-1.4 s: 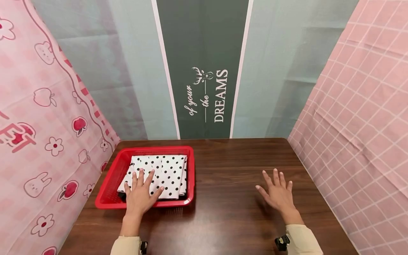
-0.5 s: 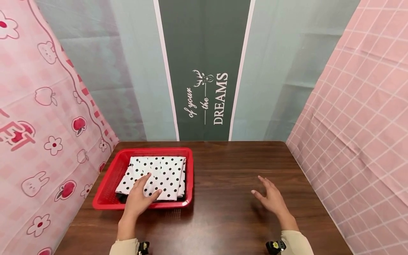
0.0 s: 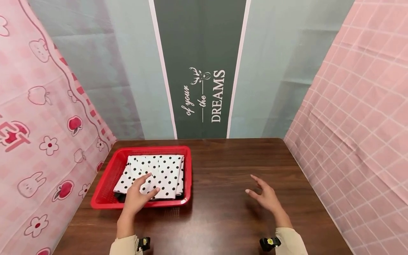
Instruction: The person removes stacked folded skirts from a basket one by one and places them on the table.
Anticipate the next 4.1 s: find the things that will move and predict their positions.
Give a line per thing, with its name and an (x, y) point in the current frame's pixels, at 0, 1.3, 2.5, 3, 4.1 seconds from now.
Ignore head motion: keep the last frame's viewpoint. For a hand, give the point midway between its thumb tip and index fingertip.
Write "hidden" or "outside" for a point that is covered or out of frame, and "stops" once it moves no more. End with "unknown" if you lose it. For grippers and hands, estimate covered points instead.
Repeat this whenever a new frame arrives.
left hand: (156, 184) (141, 181) (130, 178) (126, 177) (125, 172)
right hand: (253, 185) (229, 176) (204, 173) (192, 173) (177, 168)

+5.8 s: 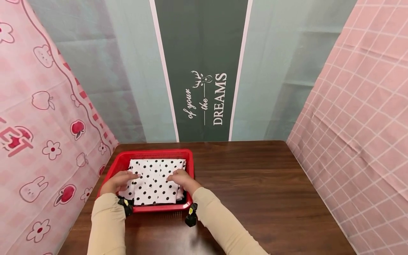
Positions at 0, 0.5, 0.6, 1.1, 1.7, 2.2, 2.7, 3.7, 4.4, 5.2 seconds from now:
white polka-dot folded skirt: (155, 181) (155, 181) (155, 181) (154, 181) (153, 181) (153, 181) (154, 179) (160, 175) (167, 174) (178, 176)
left hand: (137, 177) (139, 178) (139, 178) (140, 184) (137, 185) (135, 181) (134, 179) (136, 178) (139, 177) (152, 178)
right hand: (172, 178) (172, 178) (170, 178) (168, 178) (167, 181) (169, 178) (169, 175) (179, 170) (190, 169) (203, 169)

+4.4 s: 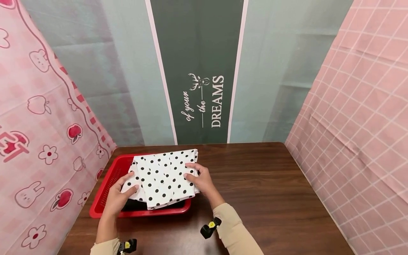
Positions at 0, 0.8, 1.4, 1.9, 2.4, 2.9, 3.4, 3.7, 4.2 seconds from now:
white polka-dot folded skirt: (164, 178) (175, 179) (190, 175) (201, 172) (210, 171) (220, 171) (225, 169) (228, 167) (229, 164)
left hand: (137, 181) (149, 182) (165, 176) (179, 172) (188, 170) (201, 171) (209, 169) (212, 166) (213, 161)
right hand: (188, 172) (200, 173) (215, 170) (226, 167) (236, 165) (244, 163) (250, 160) (253, 160) (253, 156)

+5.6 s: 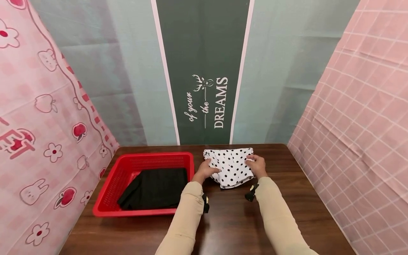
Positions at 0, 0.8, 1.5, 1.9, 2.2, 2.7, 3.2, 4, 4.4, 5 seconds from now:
left hand: (220, 166) (215, 174) (216, 179) (220, 180) (218, 179) (219, 176) (216, 175) (202, 176) (191, 175) (176, 174)
right hand: (251, 161) (251, 170) (255, 173) (257, 175) (258, 176) (257, 174) (252, 173) (240, 174) (231, 174) (216, 176)

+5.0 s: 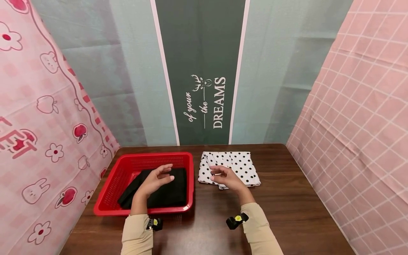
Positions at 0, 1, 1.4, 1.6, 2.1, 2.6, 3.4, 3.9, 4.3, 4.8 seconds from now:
left hand: (175, 173) (154, 173) (146, 173) (143, 173) (140, 173) (139, 172) (138, 176) (138, 181) stops
right hand: (214, 175) (192, 173) (185, 173) (182, 173) (178, 168) (174, 170) (174, 175) (174, 179) (170, 184) (170, 186)

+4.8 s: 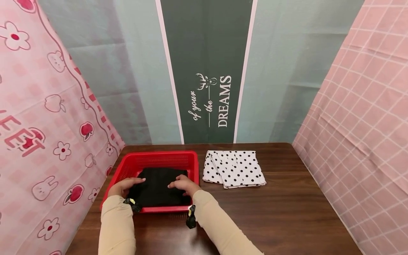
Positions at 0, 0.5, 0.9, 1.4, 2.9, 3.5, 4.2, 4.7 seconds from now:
black folded skirt: (159, 187) (158, 189) (156, 187) (152, 184) (152, 178) (158, 177) (169, 178) (178, 181)
left hand: (144, 181) (149, 183) (144, 178) (143, 174) (142, 169) (145, 168) (152, 169) (157, 170)
right hand: (175, 185) (172, 185) (170, 185) (167, 182) (175, 167) (182, 164) (192, 163) (203, 163)

